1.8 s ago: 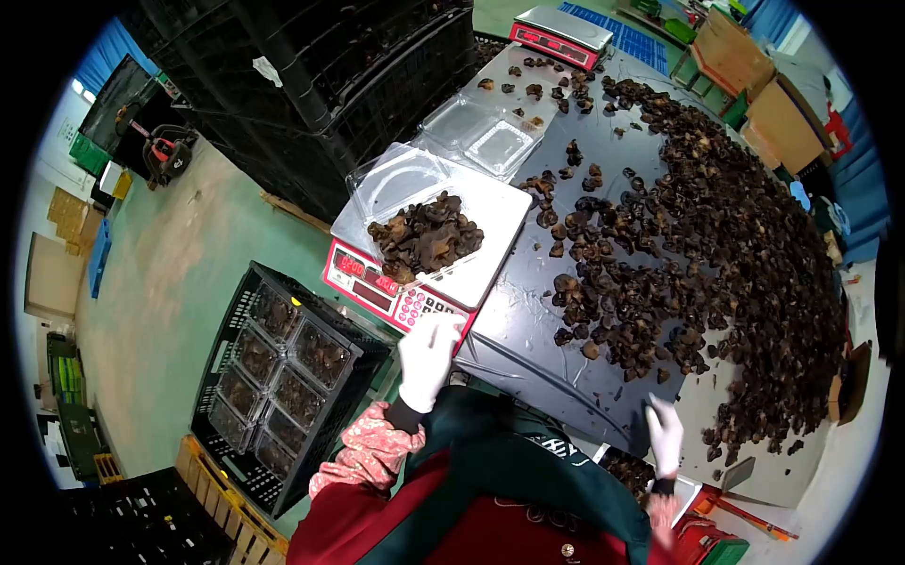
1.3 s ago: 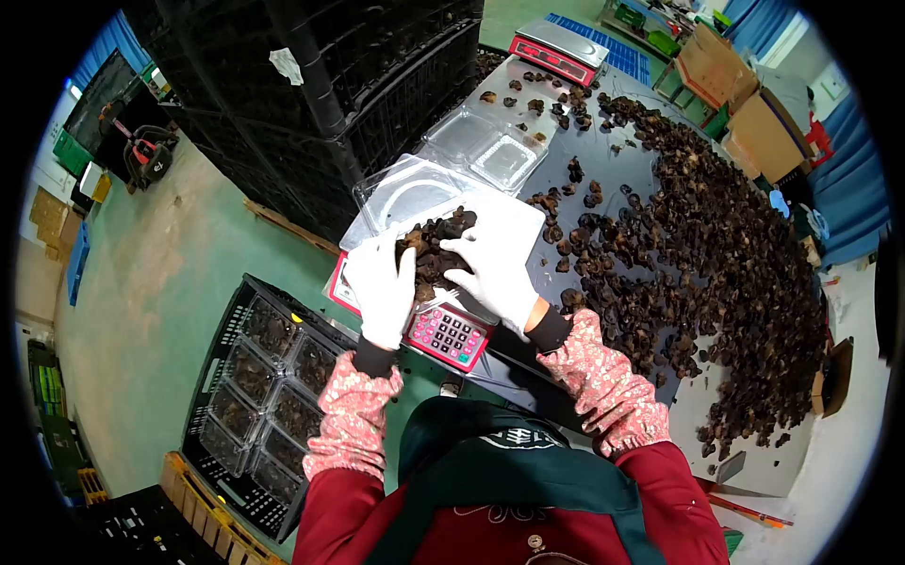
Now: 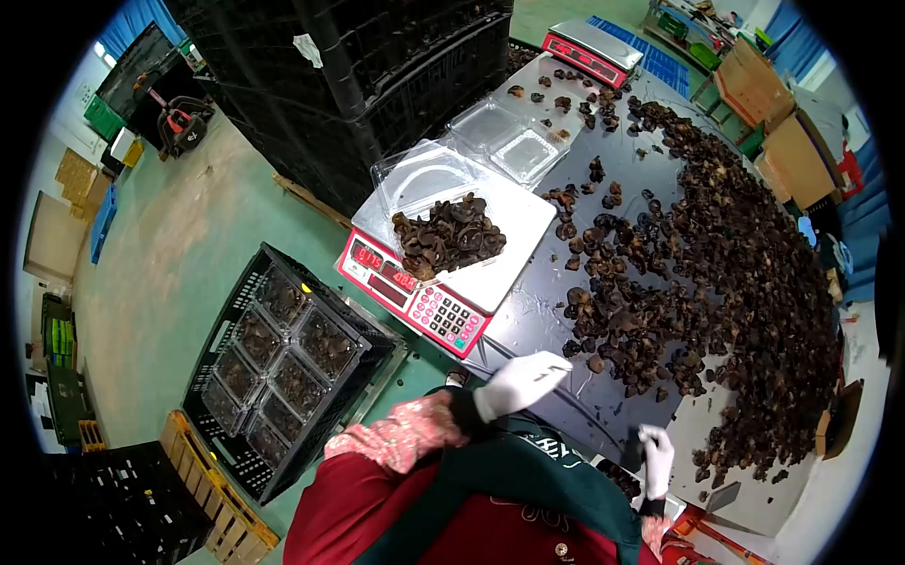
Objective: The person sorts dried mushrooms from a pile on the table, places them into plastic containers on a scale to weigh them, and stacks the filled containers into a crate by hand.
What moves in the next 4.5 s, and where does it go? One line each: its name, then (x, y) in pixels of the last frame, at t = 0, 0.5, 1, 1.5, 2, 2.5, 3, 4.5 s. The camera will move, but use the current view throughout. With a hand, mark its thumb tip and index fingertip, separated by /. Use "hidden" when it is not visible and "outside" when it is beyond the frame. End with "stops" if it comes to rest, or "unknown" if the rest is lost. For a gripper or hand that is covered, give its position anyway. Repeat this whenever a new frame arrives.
clear plastic clamshell container of mushrooms: (444, 226) (444, 226) (441, 223) (451, 233) (451, 235) (427, 264) (255, 441) hidden
clear plastic clamshell container: (508, 144) (508, 144) (508, 144) (508, 144) (508, 144) (508, 144) (508, 144) (563, 153)
empty clear plastic clamshell container: (508, 144) (508, 144) (508, 144) (508, 144) (508, 144) (508, 144) (508, 144) (571, 155)
left hand: (559, 378)/(566, 366) (395, 287)/(387, 268) (402, 267)/(403, 247) (405, 266)/(408, 246) (323, 344)/(336, 333) (410, 332)/(408, 310) (245, 455)/(238, 449) (554, 148)/(549, 151)
right hand: (643, 439)/(641, 432) (610, 312)/(609, 300) (516, 134)/(485, 147) (509, 259)/(500, 274) (604, 290)/(589, 297) (434, 228)/(446, 216) (415, 393)/(406, 376) (618, 368)/(615, 361)

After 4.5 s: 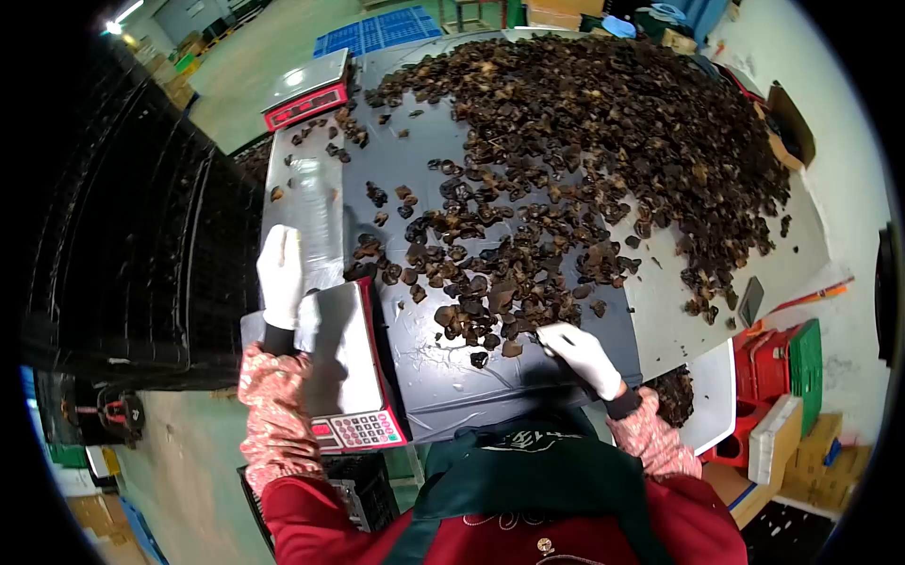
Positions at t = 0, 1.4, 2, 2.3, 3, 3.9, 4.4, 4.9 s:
clear plastic clamshell container: (314, 223) (274, 367) (272, 377) stops
empty clear plastic clamshell container: (314, 223) (718, 202) (708, 208) stops
handful of dried mushrooms: hidden hidden hidden (515, 251) (379, 355) (291, 383) stops
left hand: (295, 235)/(296, 239) (281, 400)/(278, 405) (494, 308)/(493, 293) (533, 268)/(527, 249) (374, 357)/(373, 351) (358, 407)/(347, 396) (522, 304)/(508, 294) (516, 319)/(516, 300)
right hand: (548, 340)/(540, 334) (745, 255)/(739, 244) (612, 272)/(644, 239) (582, 269)/(587, 251) (526, 272)/(523, 268) (479, 352)/(475, 323) (541, 334)/(539, 300) (563, 274)/(550, 236)

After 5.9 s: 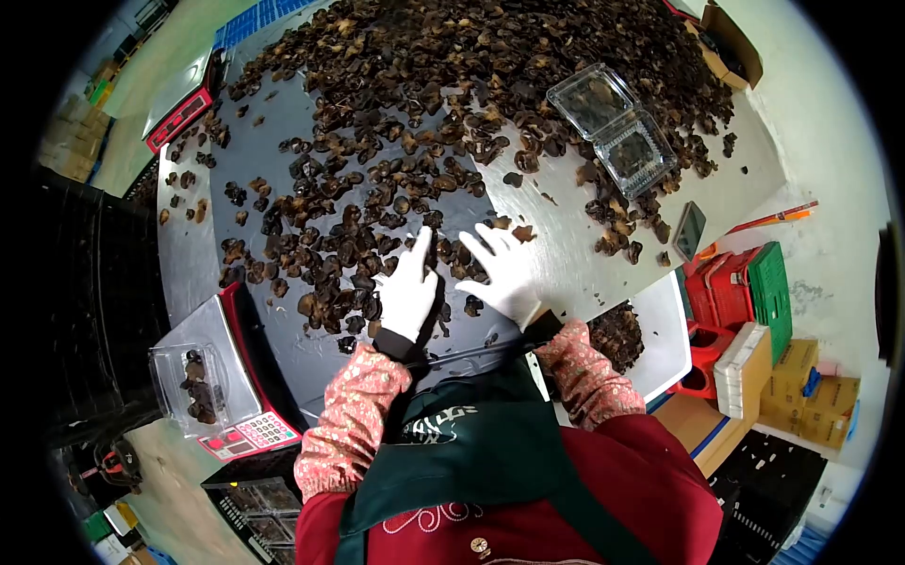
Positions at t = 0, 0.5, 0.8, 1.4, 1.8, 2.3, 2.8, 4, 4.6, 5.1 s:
handful of dried mushrooms: (415, 273) (407, 266) (204, 395) hidden hidden hidden hidden hidden hidden hidden
handful of dried mushrooms: (497, 233) (490, 229) (418, 247) hidden hidden hidden hidden hidden hidden hidden
handful of dried mushrooms: hidden hidden hidden hidden hidden (351, 294) (384, 278) (439, 306) (430, 226) (319, 351)
handful of dried mushrooms: hidden hidden hidden hidden hidden (392, 273) (480, 234) (509, 277) (497, 260) (423, 259)
left hand: (430, 271)/(426, 232) (411, 271)/(405, 261) (206, 397)/(203, 390) (184, 407)/(175, 406) (193, 397)/(181, 393) (345, 294)/(334, 280) (385, 283)/(376, 282) (440, 311)/(439, 300) (435, 234)/(422, 232) (319, 347)/(316, 332)
right hand: (463, 285)/(468, 238) (491, 237)/(492, 223) (406, 235)/(403, 225) (192, 402)/(187, 398) (225, 388)/(209, 376) (399, 281)/(392, 266) (473, 247)/(476, 215) (505, 276)/(504, 261) (495, 250)/(488, 247) (410, 239)/(404, 247)

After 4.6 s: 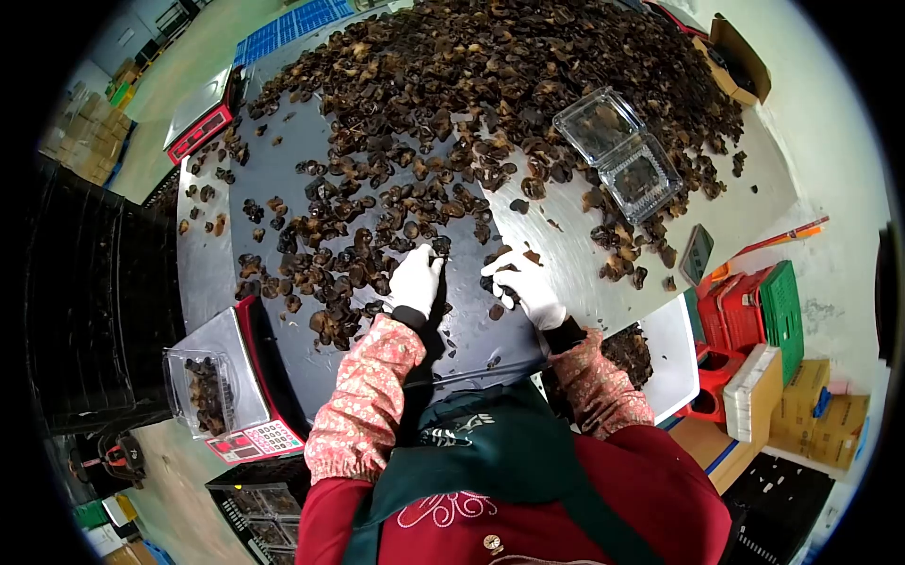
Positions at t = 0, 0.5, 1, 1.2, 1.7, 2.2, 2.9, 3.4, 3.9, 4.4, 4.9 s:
clear plastic clamshell container: (202, 393) (202, 393) (202, 393) (195, 393) (200, 391) (199, 399) (199, 399) (198, 396) (197, 396) (192, 403) (190, 409)
handful of dried mushrooms: (437, 251) (326, 366) (174, 423) hidden hidden hidden hidden hidden hidden hidden hidden
handful of dried mushrooms: (499, 287) (427, 285) (182, 375) hidden hidden hidden hidden hidden hidden hidden hidden
left hand: (442, 260)/(430, 257) (326, 363)/(324, 348) (169, 419)/(167, 415) (186, 404)/(181, 395) (203, 424)/(173, 416) (209, 508)/(205, 496) (188, 470)/(187, 458) (174, 421)/(179, 423) (179, 415)/(167, 415) (148, 432)/(149, 413) (206, 440)/(192, 439)
right hand: (498, 277)/(491, 273) (415, 265)/(409, 273) (175, 383)/(177, 378) (173, 394)/(172, 385) (180, 351)/(182, 351) (264, 324)/(266, 329) (208, 369)/(210, 361) (208, 382)/(204, 373) (197, 370)/(192, 358) (227, 355)/(229, 351) (366, 361)/(370, 349)

